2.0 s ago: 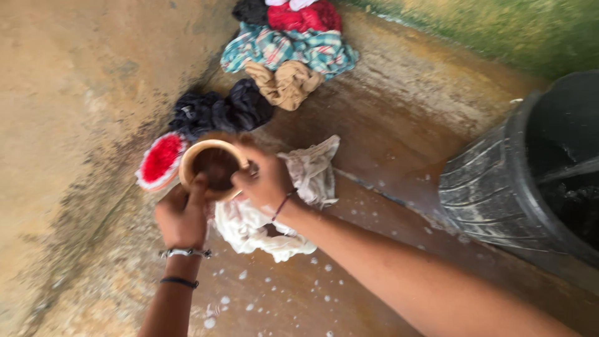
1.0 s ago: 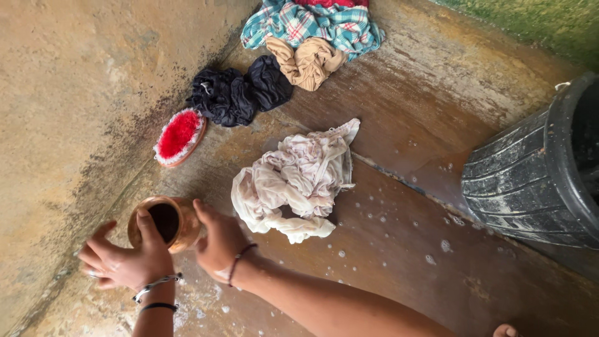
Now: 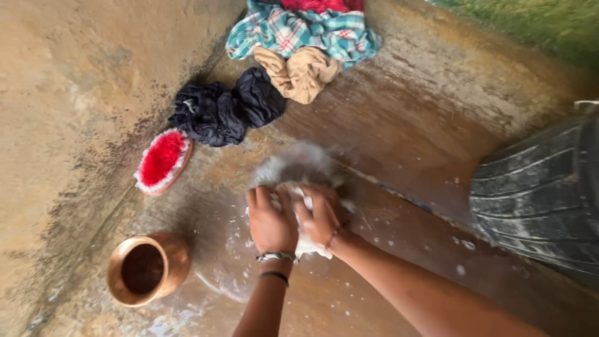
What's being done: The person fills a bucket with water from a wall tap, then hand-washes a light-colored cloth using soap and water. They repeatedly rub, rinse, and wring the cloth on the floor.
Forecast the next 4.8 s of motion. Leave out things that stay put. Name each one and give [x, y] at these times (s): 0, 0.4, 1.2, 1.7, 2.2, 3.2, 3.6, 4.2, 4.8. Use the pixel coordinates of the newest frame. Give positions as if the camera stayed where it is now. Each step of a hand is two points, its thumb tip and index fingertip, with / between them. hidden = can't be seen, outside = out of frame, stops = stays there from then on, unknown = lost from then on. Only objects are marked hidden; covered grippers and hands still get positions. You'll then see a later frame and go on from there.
white cloth: [298, 206] [282, 189] [275, 186] [276, 212] [266, 201] [279, 233] [267, 215] [260, 222] [276, 216]
left hand: [286, 184]/[274, 187] [272, 167]/[279, 178] [260, 174]/[272, 180] [260, 194]/[259, 191] [257, 188]/[254, 183] [283, 249]/[269, 212] [273, 227]/[255, 202] [242, 213]/[206, 204] [124, 248]/[100, 231]
right hand: [294, 193]/[294, 185] [296, 176]/[292, 179] [278, 179]/[277, 179] [267, 193]/[277, 185] [270, 194]/[273, 188] [280, 217]/[277, 211] [266, 196]/[271, 192] [261, 183]/[260, 178] [161, 284]/[127, 246]

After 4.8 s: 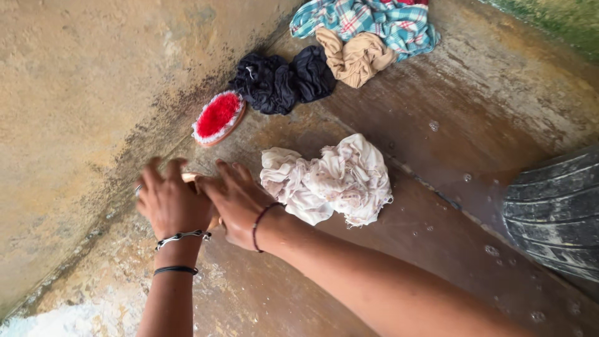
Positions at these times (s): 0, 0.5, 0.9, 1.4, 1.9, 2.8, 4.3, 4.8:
small copper pot: [197, 192] [204, 200] [297, 135] outside outside outside [591, 112] [471, 124]
left hand: [199, 180]/[183, 161] [192, 200]/[186, 178] [272, 114]/[284, 90] outside outside outside [532, 81]/[533, 70] [405, 111]/[407, 103]
right hand: [225, 216]/[205, 178] [234, 217]/[230, 201] [341, 184]/[332, 158] outside outside outside outside [490, 178]/[509, 153]

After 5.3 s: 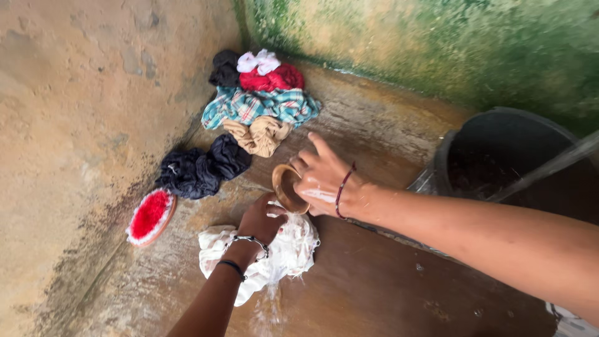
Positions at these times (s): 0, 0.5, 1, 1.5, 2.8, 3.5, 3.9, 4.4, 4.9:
small copper pot: [293, 188] [226, 203] [144, 257] [145, 273] [149, 269] stops
white cloth: [267, 251] [267, 251] [267, 251] [267, 251] [249, 237] [242, 227] [239, 215] [249, 243] [244, 230]
left hand: [284, 219]/[278, 200] [232, 227]/[233, 219] [117, 262]/[117, 262] [121, 276]/[98, 273] [238, 222]/[234, 231] [228, 218]/[210, 222] [209, 202]/[225, 219] [239, 228]/[241, 231] [233, 220]/[226, 219]
right hand: [317, 214]/[309, 181] [246, 212]/[243, 203] [160, 261]/[149, 244] [211, 273]/[169, 261] [244, 222]/[251, 218] [238, 228]/[242, 207] [233, 209]/[234, 212] [241, 230]/[247, 222] [249, 228]/[249, 218]

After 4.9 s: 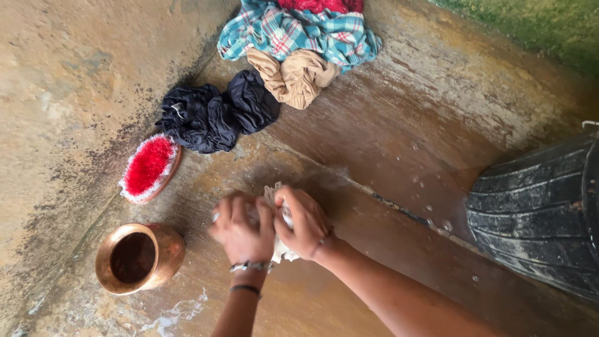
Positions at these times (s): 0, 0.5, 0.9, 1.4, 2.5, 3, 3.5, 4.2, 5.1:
small copper pot: [139, 257] [139, 257] [139, 257] [139, 257] [139, 257] [161, 278] [253, 242] [165, 257] [172, 265]
white cloth: [274, 223] [282, 219] [284, 214] [248, 214] [293, 242] stops
left hand: [258, 200]/[249, 195] [314, 254]/[303, 217] [310, 223]/[290, 193] [214, 164]/[228, 164] [142, 240]/[109, 222] [145, 277]/[145, 243] [267, 208]/[260, 201] [143, 258]/[133, 242] [274, 214]/[232, 194]
right hand: [279, 216]/[279, 202] [287, 173]/[260, 185] [247, 164]/[232, 176] [254, 168]/[246, 175] [206, 273]/[174, 240] [187, 310]/[190, 293] [283, 235]/[269, 229] [180, 291]/[190, 279] [307, 190]/[325, 167]

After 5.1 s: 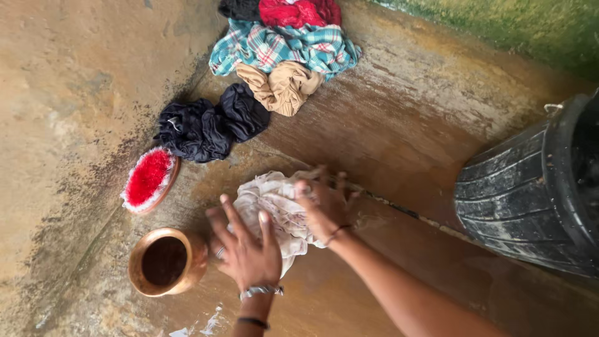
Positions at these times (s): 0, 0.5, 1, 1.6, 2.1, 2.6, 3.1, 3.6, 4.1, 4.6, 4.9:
white cloth: [276, 215] [285, 224] [266, 215] [271, 214] [266, 208] [266, 217] [271, 212] [282, 224] [278, 193] [290, 205] [269, 198]
left hand: [265, 210]/[223, 195] [267, 200]/[263, 196] [246, 201]/[255, 197] [248, 196]/[253, 199] [259, 195]/[235, 188] [253, 198]/[249, 195] [236, 205]/[247, 199] [282, 237]/[264, 225] [278, 241]/[297, 229] [294, 226]/[288, 196] [249, 181]/[240, 172]
right hand: [296, 186]/[311, 164] [274, 196]/[275, 206] [264, 192]/[259, 203] [265, 211]/[271, 214] [282, 214]/[283, 191] [258, 197]/[253, 193] [263, 207]/[263, 203] [275, 203]/[264, 202] [224, 164]/[213, 179] [250, 147]/[239, 167] [235, 171]/[224, 187]

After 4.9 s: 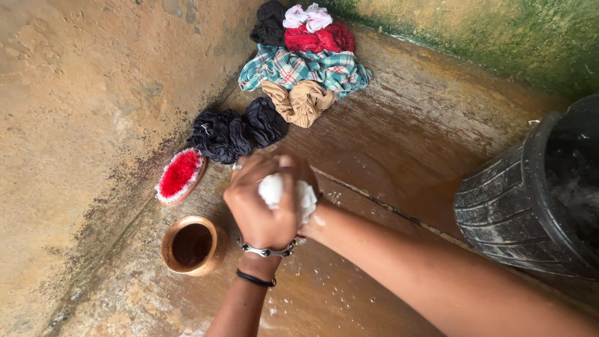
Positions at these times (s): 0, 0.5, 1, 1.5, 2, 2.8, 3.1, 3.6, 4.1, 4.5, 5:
small copper pot: [195, 245] [195, 245] [195, 245] [195, 245] [198, 240] outside outside outside outside outside [596, 250]
white cloth: [285, 195] [277, 203] [296, 234] [298, 218] stops
left hand: [287, 163]/[279, 158] [246, 178]/[257, 178] [284, 231]/[276, 216] [179, 241]/[139, 223] [185, 252]/[181, 214] outside outside outside outside/[584, 233] [597, 232]/[569, 207] outside
right hand: [269, 161]/[260, 172] [275, 184]/[289, 192] [300, 229]/[292, 192] [232, 268]/[186, 236] [249, 271]/[219, 246] outside outside outside outside outside outside/[591, 261]

